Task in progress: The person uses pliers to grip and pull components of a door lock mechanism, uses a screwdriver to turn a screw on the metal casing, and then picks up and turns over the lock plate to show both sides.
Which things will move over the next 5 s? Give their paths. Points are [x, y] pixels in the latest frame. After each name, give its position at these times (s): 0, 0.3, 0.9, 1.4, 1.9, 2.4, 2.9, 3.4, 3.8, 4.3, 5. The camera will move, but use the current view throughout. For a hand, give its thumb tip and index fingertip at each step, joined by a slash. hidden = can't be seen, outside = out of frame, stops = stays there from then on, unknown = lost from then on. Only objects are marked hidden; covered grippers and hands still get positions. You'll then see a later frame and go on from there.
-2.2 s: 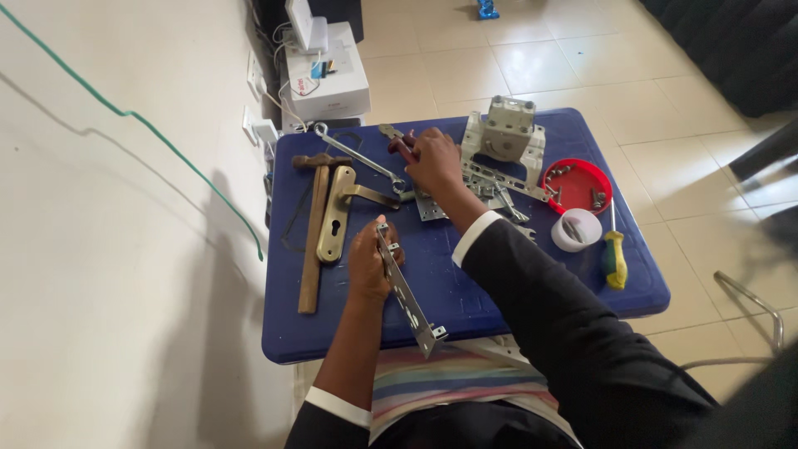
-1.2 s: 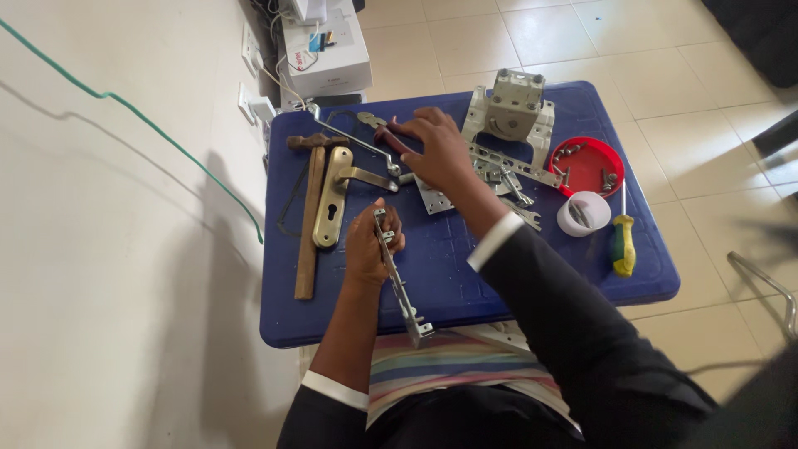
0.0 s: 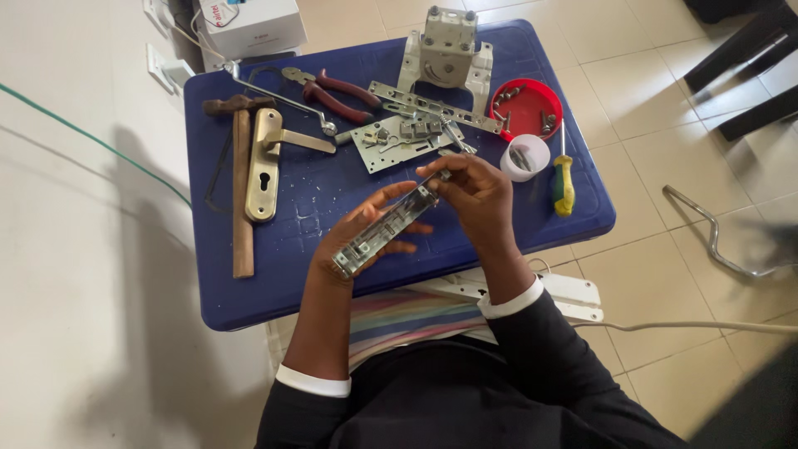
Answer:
open metal lock case: [389, 227] [394, 216] [402, 217] [404, 216] [372, 195] [405, 217] [418, 224] [423, 220] [422, 242] [421, 260] [424, 272]
left hand: [368, 204]/[414, 187] [373, 209]/[410, 183] [391, 220]/[413, 184] [393, 225]/[412, 180] [371, 198]/[351, 174] [410, 223]/[399, 193] [401, 225]/[411, 196] [393, 231]/[410, 190] [392, 240]/[414, 212] [413, 238]/[417, 242] [426, 257]/[425, 248]
right hand: [431, 181]/[432, 166] [428, 192]/[435, 182] [421, 194]/[430, 187] [422, 194]/[430, 189] [414, 228]/[416, 197] [426, 210]/[432, 190] [431, 214]/[433, 201] [431, 204]/[440, 196] [427, 225]/[438, 216] [436, 247]/[446, 233] [441, 256]/[447, 242]

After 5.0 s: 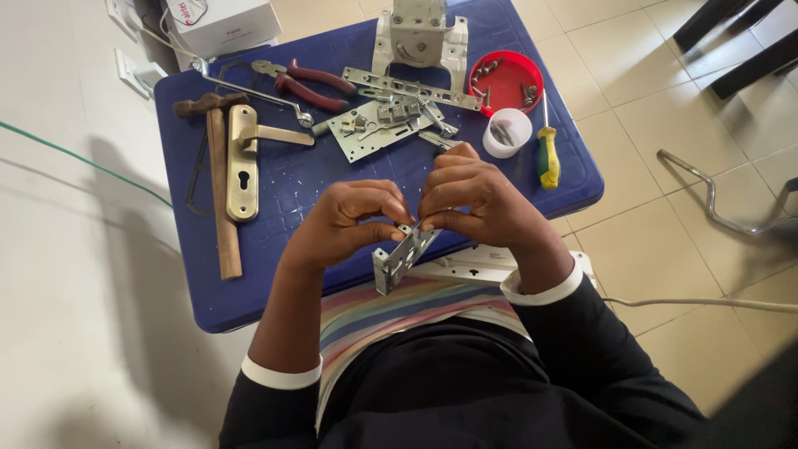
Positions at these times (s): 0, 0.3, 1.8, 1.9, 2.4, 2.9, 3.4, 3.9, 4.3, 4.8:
open metal lock case: [405, 254] [399, 224] [363, 191] [363, 192] [376, 192] stops
long slotted metal lock faceplate: [411, 90] [411, 90] [411, 90] [411, 90] [411, 90] [400, 88] [399, 83] [397, 74] [398, 198] [391, 220]
left hand: [406, 239]/[405, 230] [387, 210]/[405, 174] [318, 195]/[327, 162] [320, 195]/[327, 162] [328, 187]/[341, 172] [326, 186]/[343, 169] [325, 184]/[344, 168] [319, 184]/[338, 164] [304, 179]/[335, 168] [309, 183]/[336, 178]
right hand: [421, 237]/[427, 223] [421, 212]/[426, 200] [456, 180]/[456, 162] [455, 181]/[458, 161] [468, 167]/[470, 149] [454, 113]/[444, 83] [447, 103]/[434, 82] [452, 113]/[448, 87] [451, 199]/[451, 180] [437, 217]/[439, 200]

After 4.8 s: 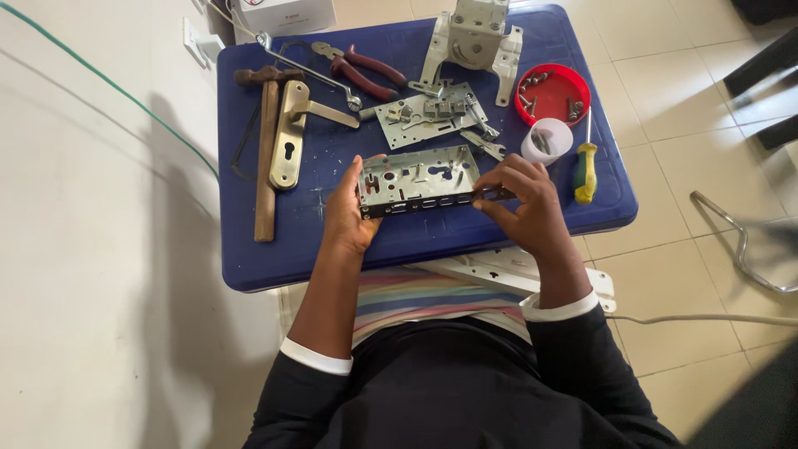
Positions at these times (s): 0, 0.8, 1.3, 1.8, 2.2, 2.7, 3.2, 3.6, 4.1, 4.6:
long slotted metal lock faceplate: [436, 201] [439, 200] [437, 201] [435, 201] [446, 190] [534, 177] [455, 184] [438, 189] [435, 190] [429, 192]
left hand: [355, 159]/[381, 160] [356, 158]/[383, 161] [358, 158]/[383, 160] [356, 157]/[382, 161] [354, 158]/[381, 161] [353, 157]/[380, 160] [352, 157]/[379, 158] [348, 156]/[377, 157] [349, 156]/[380, 158] [338, 151]/[379, 158]
right hand: [477, 208]/[482, 191] [482, 203]/[491, 190] [474, 205]/[484, 193] [474, 206]/[483, 176] [487, 206]/[495, 170] [509, 188]/[503, 183] [520, 177]/[507, 166] [491, 186]/[497, 180] [485, 191]/[497, 175] [480, 190]/[484, 166]

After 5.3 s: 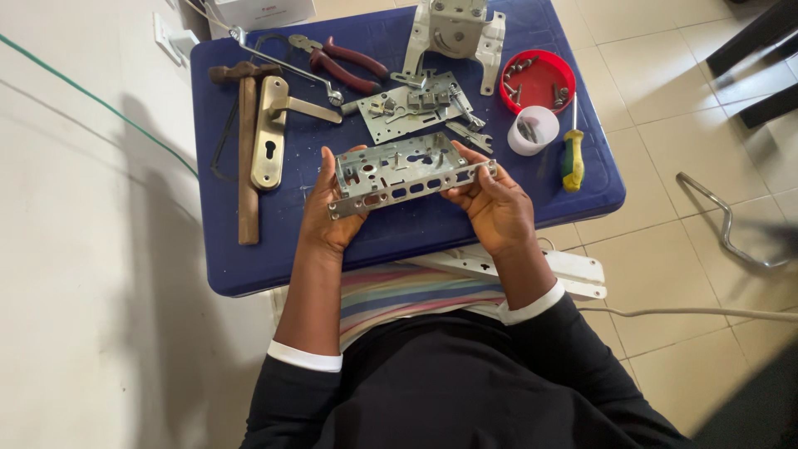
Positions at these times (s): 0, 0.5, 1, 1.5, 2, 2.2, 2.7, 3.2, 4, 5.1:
long slotted metal lock faceplate: [414, 188] [411, 182] [403, 186] [406, 184] [403, 185] [403, 184] [403, 184] [403, 176] [404, 165] [393, 169]
left hand: [323, 151]/[362, 153] [319, 150]/[364, 153] [319, 150]/[363, 152] [320, 150]/[363, 153] [319, 151]/[365, 153] [320, 152]/[364, 153] [318, 151]/[364, 152] [311, 155]/[362, 147] [364, 189]/[352, 139] [366, 177]/[354, 143]

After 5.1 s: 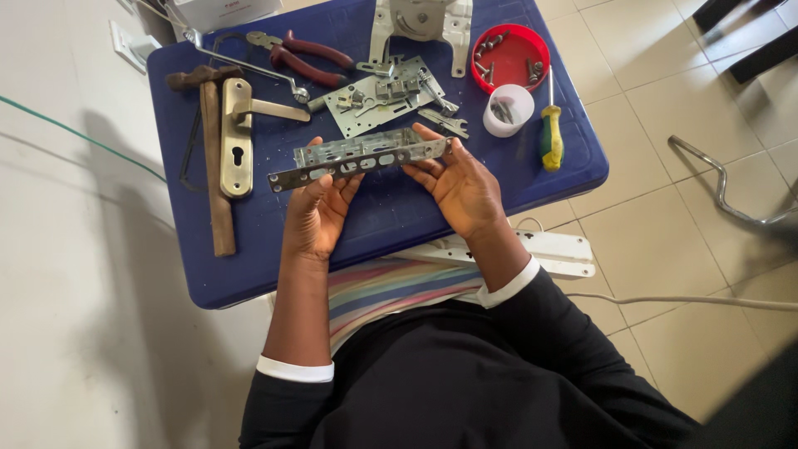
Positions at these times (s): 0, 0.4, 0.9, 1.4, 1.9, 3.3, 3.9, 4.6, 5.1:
long slotted metal lock faceplate: [362, 163] [361, 168] [361, 177] [363, 176] [370, 178] [383, 179] [376, 167] stops
left hand: [333, 176]/[320, 140] [330, 180]/[319, 140] [331, 184]/[319, 137] [328, 181]/[318, 140] [336, 185]/[318, 138] [269, 189]/[325, 144] [270, 181]/[328, 145] [287, 175]/[322, 141] [296, 176]/[323, 138]
right hand: [460, 137]/[422, 128] [457, 143]/[423, 132] [458, 145]/[426, 138] [423, 193]/[424, 142] [426, 180]/[427, 151] [442, 158]/[432, 157] [449, 153]/[439, 150] stops

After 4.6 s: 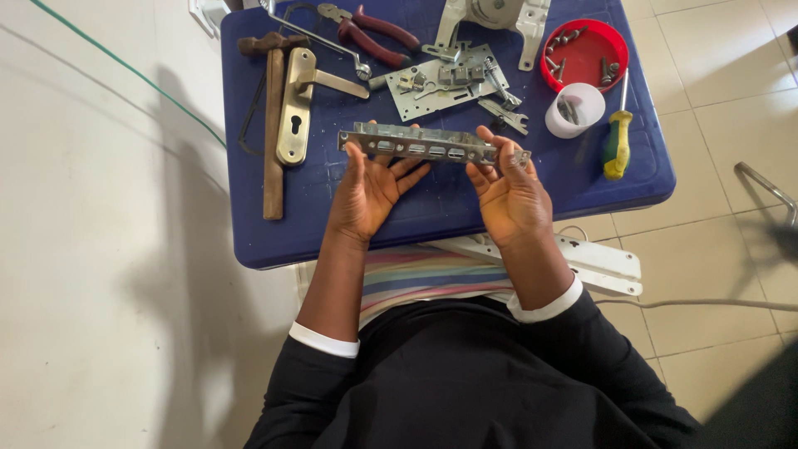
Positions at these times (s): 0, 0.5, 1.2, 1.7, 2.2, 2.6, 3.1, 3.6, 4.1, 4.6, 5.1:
open metal lock case: [419, 137] [420, 136] [424, 137] [427, 139] [450, 156] [461, 161] [462, 166] stops
long slotted metal lock faceplate: [434, 150] [433, 150] [436, 153] [441, 155] [461, 162] [469, 168] stops
left hand: [347, 146]/[381, 117] [356, 148]/[383, 115] [382, 153]/[382, 119] [388, 159]/[385, 120] [429, 185]/[399, 149] [431, 196]/[423, 178] [428, 199]/[422, 182] [430, 201]/[426, 184] [428, 197]/[426, 177] [422, 196]/[416, 170] [424, 198]/[417, 171]
right hand: [513, 146]/[500, 140] [509, 149]/[500, 140] [510, 147]/[504, 143] [516, 143]/[509, 141] [529, 135]/[524, 136] [536, 137]/[531, 137] [536, 136]/[532, 138] [539, 138]/[534, 139] [541, 135]/[538, 137] [539, 135]/[535, 136] [535, 138]/[534, 135]

